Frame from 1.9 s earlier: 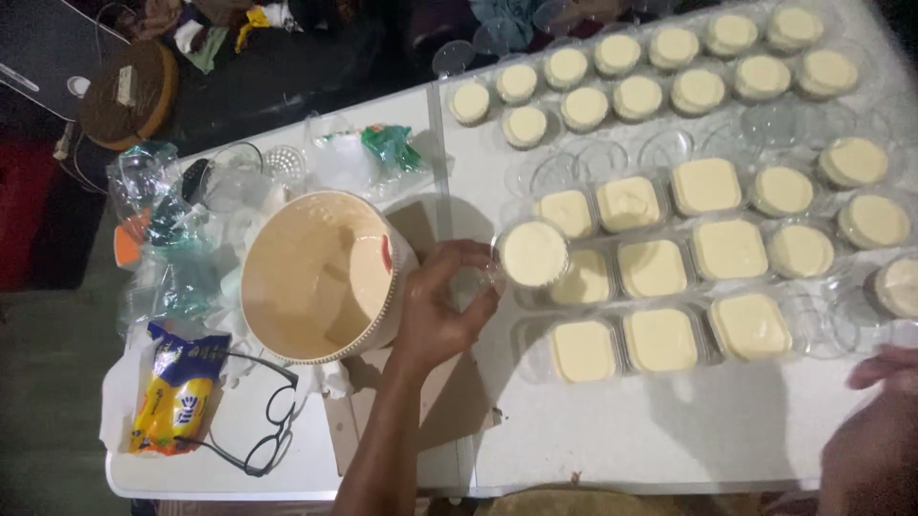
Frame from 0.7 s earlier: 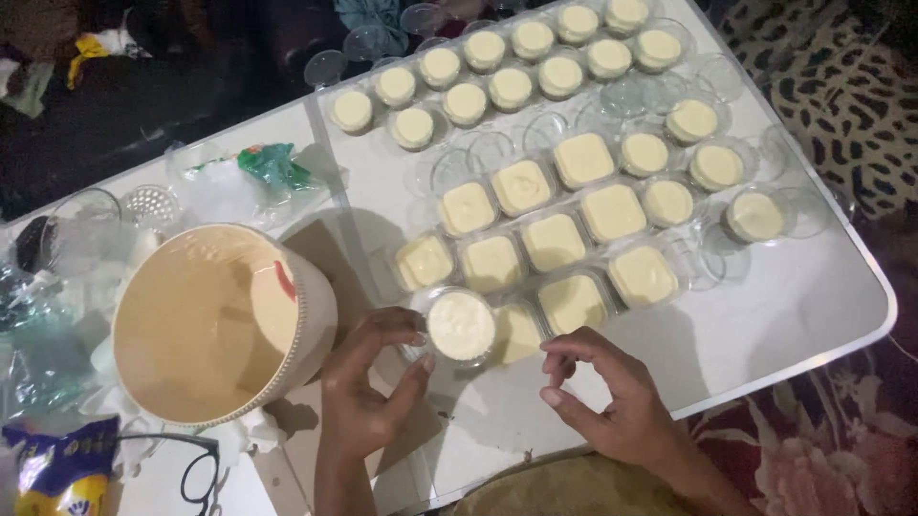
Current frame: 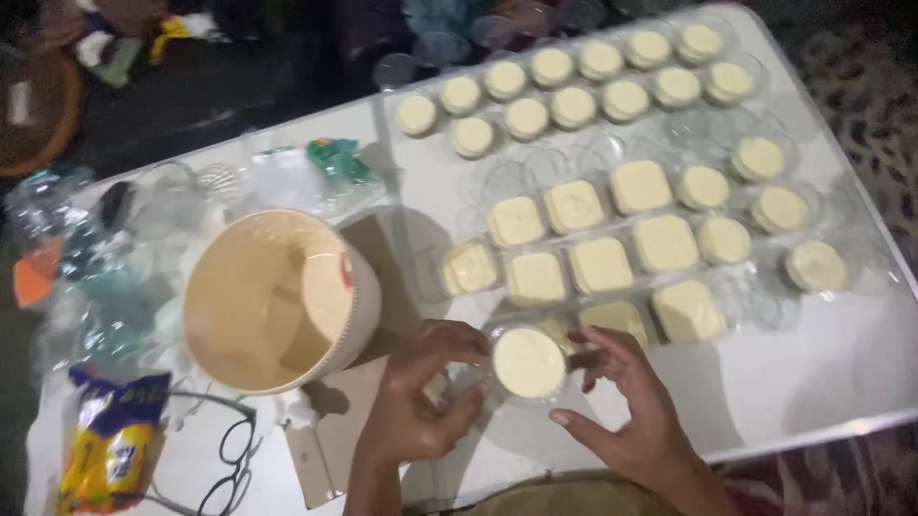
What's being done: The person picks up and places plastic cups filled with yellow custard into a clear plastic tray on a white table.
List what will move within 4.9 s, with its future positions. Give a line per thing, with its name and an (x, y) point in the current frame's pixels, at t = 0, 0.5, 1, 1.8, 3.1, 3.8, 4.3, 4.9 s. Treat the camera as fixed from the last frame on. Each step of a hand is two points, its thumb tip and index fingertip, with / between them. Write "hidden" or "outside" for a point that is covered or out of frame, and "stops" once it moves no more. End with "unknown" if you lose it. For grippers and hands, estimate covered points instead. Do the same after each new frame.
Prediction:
round plastic cup of custard: (528, 363) (527, 369) (531, 367) (445, 195) (434, 165) stops
left hand: (483, 383)/(487, 365) (481, 386)/(482, 367) (489, 386)/(491, 364) (434, 226)/(427, 222) (425, 192)/(393, 168) (431, 261)/(402, 218) (479, 294)/(437, 229) (483, 297)/(439, 235)
right hand: (555, 413)/(586, 328) (541, 418)/(565, 337) (545, 424)/(571, 338) (701, 389)/(716, 345) (754, 357)/(765, 335) (765, 355)/(769, 336) (785, 358)/(789, 342) (767, 349)/(776, 336)

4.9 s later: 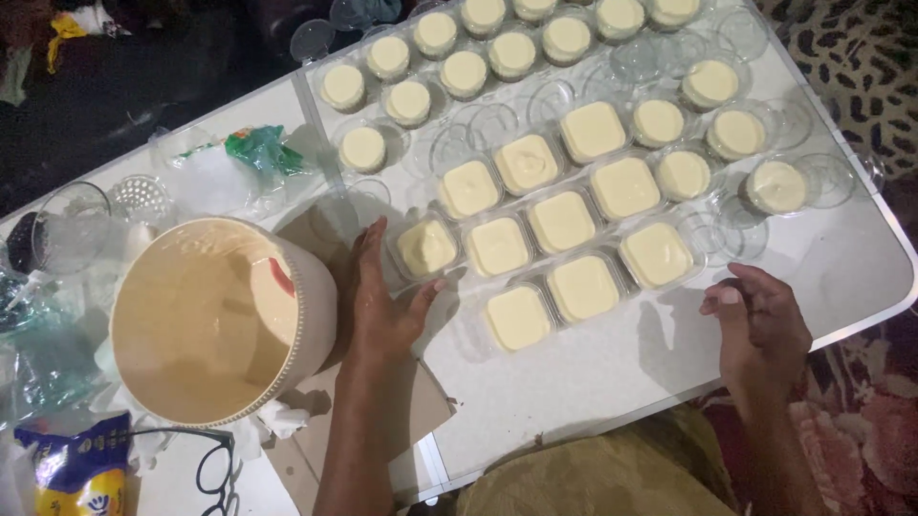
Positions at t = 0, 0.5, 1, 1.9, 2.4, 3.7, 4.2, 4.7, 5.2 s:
right hand: (725, 281)/(732, 267) (721, 285)/(729, 267) (718, 287)/(728, 269) (715, 291)/(721, 271) (714, 289)/(721, 271) (630, 298)/(728, 240) (633, 299)/(724, 242) (639, 302)/(728, 244) (697, 311)/(761, 257)

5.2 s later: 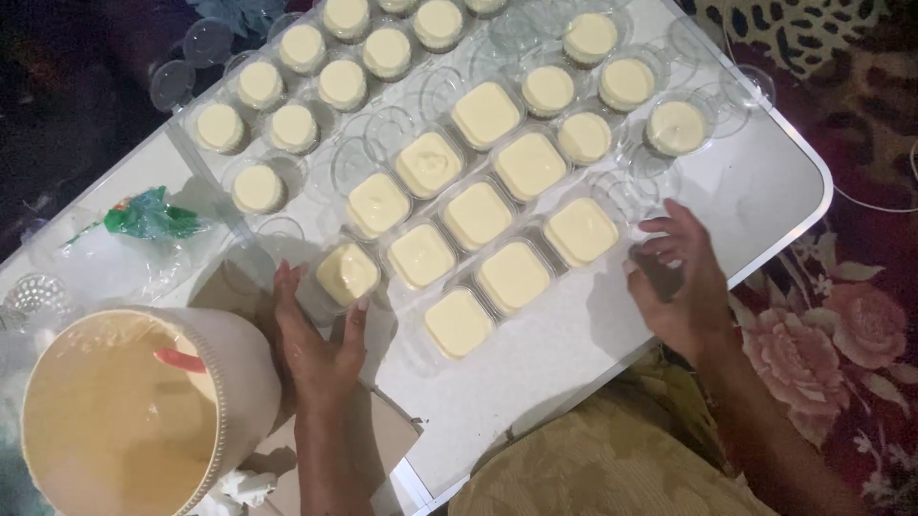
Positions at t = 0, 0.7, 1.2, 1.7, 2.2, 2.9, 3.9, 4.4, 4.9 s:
round plastic cup of custard: (584, 138) (584, 138) (584, 138) (584, 138) (584, 138) (584, 138) (584, 138) (594, 147) (614, 166)
left hand: (360, 303)/(289, 273) (363, 303)/(283, 274) (356, 308)/(286, 280) (356, 303)/(277, 271) (364, 315)/(308, 289) (367, 327)/(289, 277) (366, 328)/(289, 281) (366, 322)/(296, 280) (364, 314)/(282, 272)
right hand: (628, 267)/(673, 199) (576, 279)/(639, 194) (573, 275)/(626, 188) (577, 274)/(625, 194) (576, 272)/(625, 198) (572, 279)/(616, 194) (630, 194)/(647, 153) (631, 188)/(637, 167) (652, 208)/(655, 184)

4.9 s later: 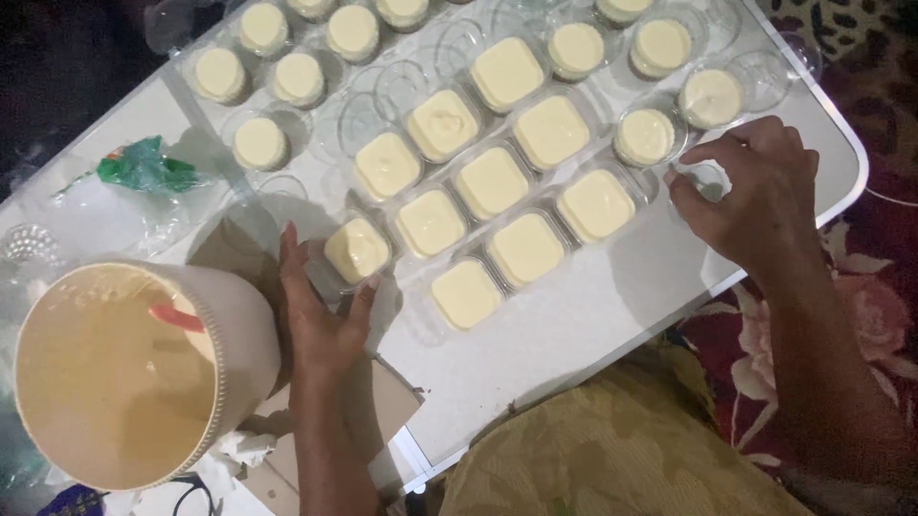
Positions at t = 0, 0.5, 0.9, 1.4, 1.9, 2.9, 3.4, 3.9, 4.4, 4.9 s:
square plastic cup of custard: (357, 249) (357, 249) (357, 249) (357, 249) (357, 249) (357, 249) (357, 249) (357, 249) (363, 292) (541, 145)
round plastic cup of custard: (645, 138) (659, 164) stops
left hand: (371, 282)/(286, 232) (375, 290)/(292, 240) (371, 288)/(291, 241) (376, 289)/(294, 236) (372, 288)/(298, 239) (399, 297)/(330, 225) (398, 307)/(318, 250) (393, 320)/(293, 261) (354, 342)/(287, 273) (348, 342)/(288, 272)
right hand: (682, 186)/(689, 160) (690, 203)/(714, 169) (623, 109)/(619, 42) (600, 79)/(600, 9) (627, 151)/(624, 75) (755, 159)/(764, 106) (710, 215)/(727, 165) (434, 332)/(411, 253) (400, 285)/(332, 262) (547, 209)/(508, 103)

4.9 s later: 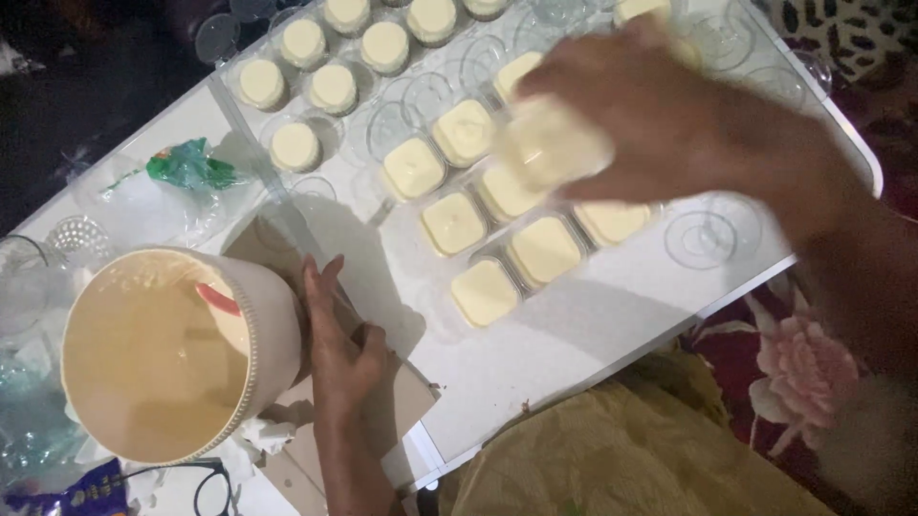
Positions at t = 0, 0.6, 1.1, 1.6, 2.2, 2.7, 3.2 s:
square plastic cup of custard: (552, 143) (640, 98) (633, 107) (634, 110) (638, 111) (636, 111) (645, 114)
left hand: (363, 331)/(310, 261) (368, 325)/(316, 257) (362, 323)/(312, 256) (367, 330)/(320, 259) (364, 323)/(311, 262) (361, 329)/(311, 260) (363, 325)/(328, 263)
right hand: (557, 203)/(520, 101) (657, 144)/(622, 52) (659, 134)/(642, 27) (641, 147)/(627, 50) (638, 151)/(620, 61) (636, 149)/(614, 59) (797, 50)/(819, 16)

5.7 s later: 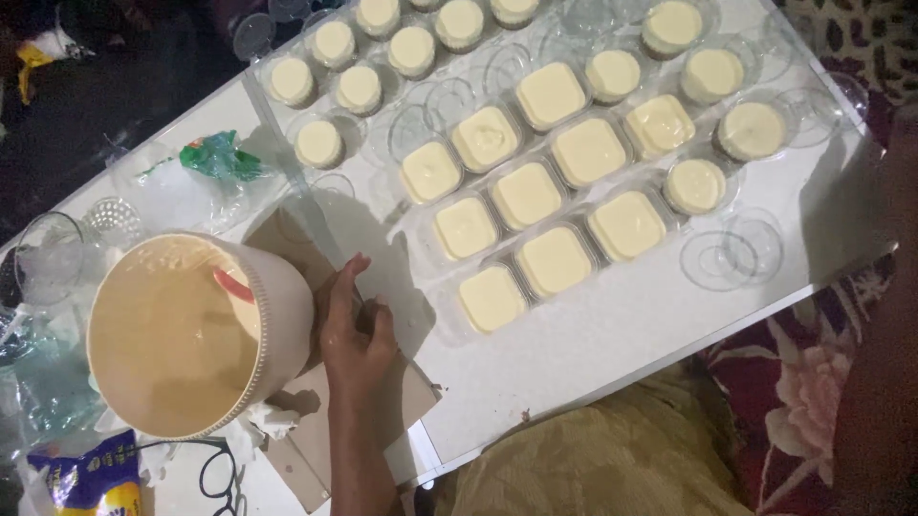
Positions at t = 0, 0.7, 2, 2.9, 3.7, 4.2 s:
left hand: (374, 305)/(365, 260) (368, 308)/(360, 265) (366, 300)/(360, 261) (365, 302)/(355, 260) (370, 295)/(366, 260) (385, 284)/(386, 255)

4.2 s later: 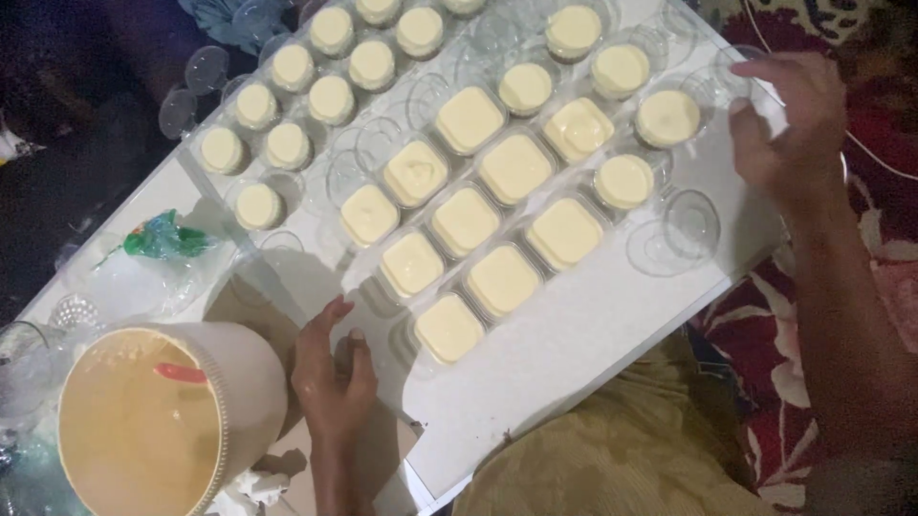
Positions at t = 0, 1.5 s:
left hand: (348, 335)/(342, 306) (301, 251)/(300, 219)
right hand: (745, 109)/(738, 71) (687, 249)/(656, 221)

